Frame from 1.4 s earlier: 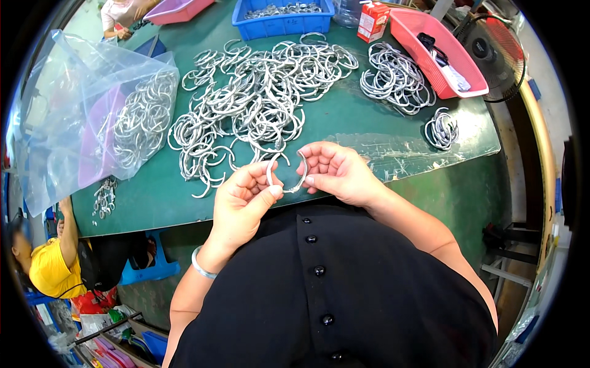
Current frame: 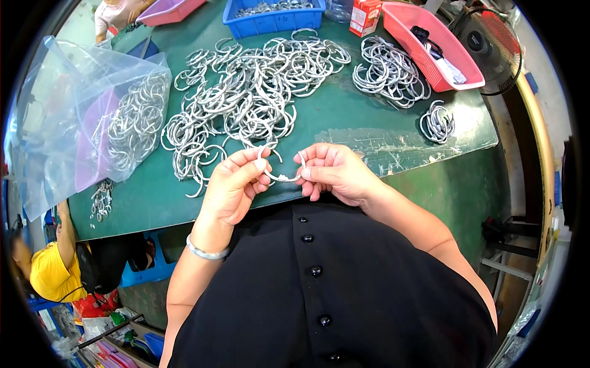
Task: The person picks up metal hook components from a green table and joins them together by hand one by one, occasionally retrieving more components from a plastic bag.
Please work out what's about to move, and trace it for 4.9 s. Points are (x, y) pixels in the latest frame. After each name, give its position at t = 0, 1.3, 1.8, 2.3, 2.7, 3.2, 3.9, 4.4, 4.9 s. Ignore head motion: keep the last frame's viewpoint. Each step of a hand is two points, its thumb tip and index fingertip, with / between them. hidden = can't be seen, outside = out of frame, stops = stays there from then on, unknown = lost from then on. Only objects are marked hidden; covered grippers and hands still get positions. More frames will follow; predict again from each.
silver C-shaped metal hook: hidden (252, 173) (242, 167) (247, 159) (240, 181) (287, 181) stops
left hand: (262, 162)/(266, 154) (245, 166)/(242, 174) (232, 166)/(232, 173) (240, 168)/(242, 173) (244, 197)/(238, 200) (269, 200)/(269, 195) (256, 186)/(255, 168) (259, 187)/(259, 169) (262, 191)/(263, 174)
right hand: (305, 171)/(298, 165) (366, 116)/(369, 103) (359, 120)/(361, 107) (358, 128)/(359, 113) (333, 151)/(329, 139) (306, 163)/(298, 159) (309, 163)/(299, 145) stops

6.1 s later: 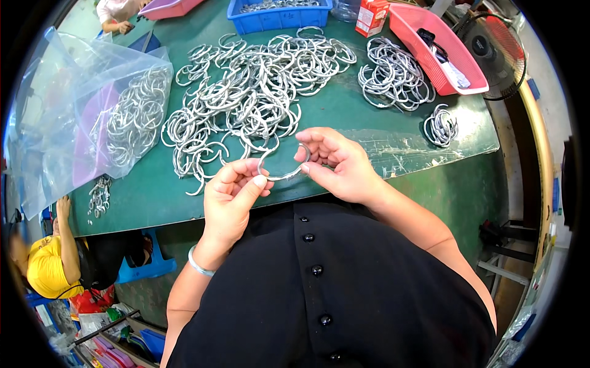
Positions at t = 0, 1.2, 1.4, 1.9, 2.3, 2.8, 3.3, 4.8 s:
silver C-shaped metal hook: (283, 162) (270, 187) (268, 188) (277, 172) (292, 173) (157, 166) hidden hidden
left hand: (259, 176)/(260, 163) (266, 180)/(268, 163) (266, 179)/(268, 162) (256, 183)/(254, 172) (271, 193)/(269, 180) (162, 185)/(150, 183) unknown
right hand: (307, 169)/(299, 139) (295, 203)/(284, 193) (296, 209)/(283, 202) (313, 174)/(304, 161) (310, 164)/(302, 137) (306, 168)/(298, 151) (307, 168)/(299, 156) (289, 160)/(278, 152)

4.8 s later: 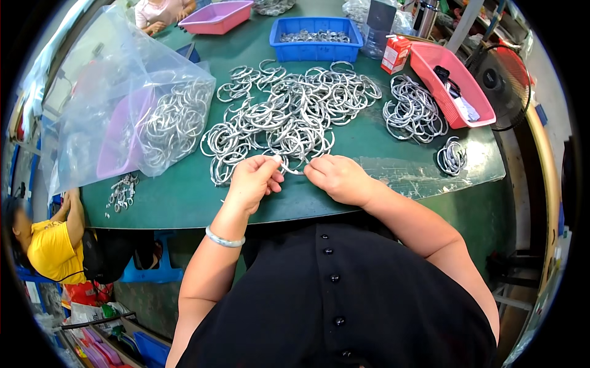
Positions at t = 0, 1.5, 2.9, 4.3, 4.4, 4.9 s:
silver C-shaped metal hook: (293, 164) (306, 176) (308, 179) (420, 144) stops
silver C-shaped metal hook: hidden hidden hidden (304, 119) (302, 115) (311, 138)
left hand: (275, 158)/(281, 165) (293, 178)/(297, 190) (285, 185)/(296, 194) (290, 196)/(295, 194) stops
right hand: (320, 181)/(312, 172) (332, 188)/(331, 185) (333, 178)/(328, 168) (306, 124)/(309, 122) (304, 118)/(307, 117) (314, 133)/(318, 133)

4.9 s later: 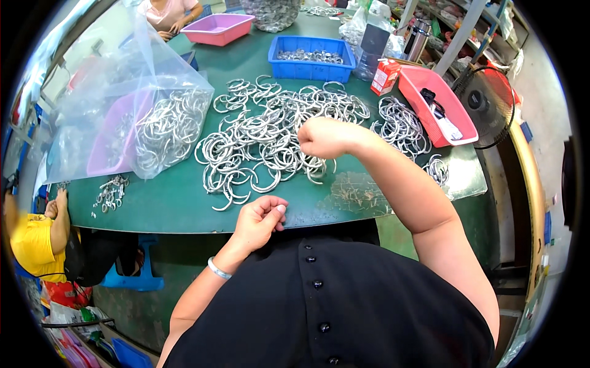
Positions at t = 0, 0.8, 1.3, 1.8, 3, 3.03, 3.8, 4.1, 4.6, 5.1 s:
silver C-shaped metal hook: (303, 152) (293, 172) (278, 187) (276, 180) (285, 191) (285, 191) (287, 191) (286, 191) (288, 185) (286, 190)
left hand: (282, 207)/(287, 206) (279, 204)/(283, 204) (273, 191)/(286, 192) (260, 182)/(272, 190) (258, 178)/(271, 186) (258, 178)/(271, 186) (263, 179)/(275, 188) (260, 179)/(275, 186) (256, 182)/(272, 178) (264, 187)/(273, 179)
right hand: (306, 147)/(310, 148) (306, 172)/(307, 171) (280, 186)/(287, 181) (307, 177)/(302, 168) (310, 186)/(304, 181) (310, 186)/(304, 180) (305, 197)/(304, 181) (306, 193)/(304, 181) (309, 186)/(307, 176) (305, 197)/(303, 179)

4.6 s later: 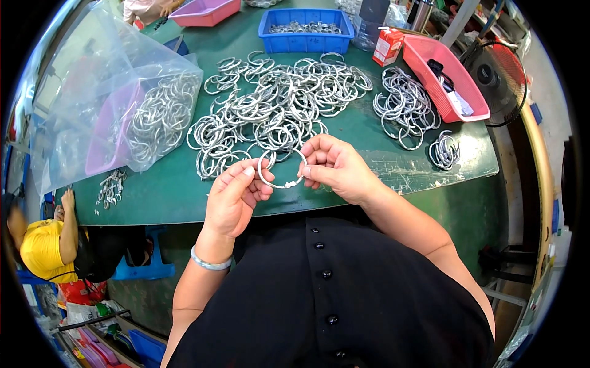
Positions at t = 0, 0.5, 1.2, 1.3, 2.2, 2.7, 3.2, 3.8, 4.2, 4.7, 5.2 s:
silver C-shaped metal hook: (282, 168) (280, 175) (279, 181) (279, 182) (298, 181) (296, 178) (281, 174) (281, 173) (224, 167) hidden hidden
left hand: (247, 167)/(265, 162) (256, 172)/(267, 162) (266, 177)/(278, 166) (263, 175)/(275, 164) (282, 199)/(286, 181) (282, 192)/(282, 170) (254, 162)/(261, 151) (254, 166)/(264, 157) (189, 158)/(193, 140) unknown
right hand: (304, 168)/(303, 157) (299, 182)/(296, 162) (293, 199)/(290, 172) (296, 201)/(293, 175) (313, 177)/(310, 170) (308, 177)/(304, 173) (307, 172)/(307, 180) (304, 172)/(306, 181) (310, 170)/(310, 177) (320, 160)/(319, 167) (323, 155)/(321, 150)

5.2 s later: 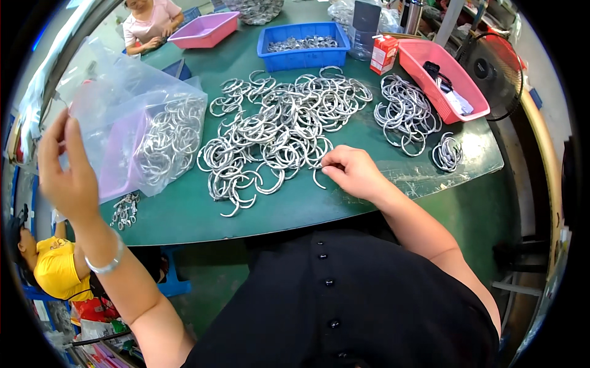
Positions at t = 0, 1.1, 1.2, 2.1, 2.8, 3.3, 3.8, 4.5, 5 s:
silver C-shaped metal hook: (324, 173) (303, 178) (303, 180) (294, 192) (290, 185) (288, 185) (287, 186) (288, 188) (296, 193)
left hand: (73, 124)/(67, 110) (273, 210)/(270, 195) (274, 209)/(270, 192) (264, 190)/(263, 183) (267, 192)/(278, 194) (263, 188)/(273, 193) (260, 186)/(271, 192) (262, 188)/(272, 193) (282, 206)/(283, 201)
right hand: (327, 169)/(325, 164) (304, 163)/(300, 163) (307, 165)/(303, 165) (304, 178)/(301, 175) (308, 171)/(306, 170) (311, 171)/(307, 175) (309, 179)/(307, 182) (308, 187)/(308, 183) (313, 181)/(309, 177)

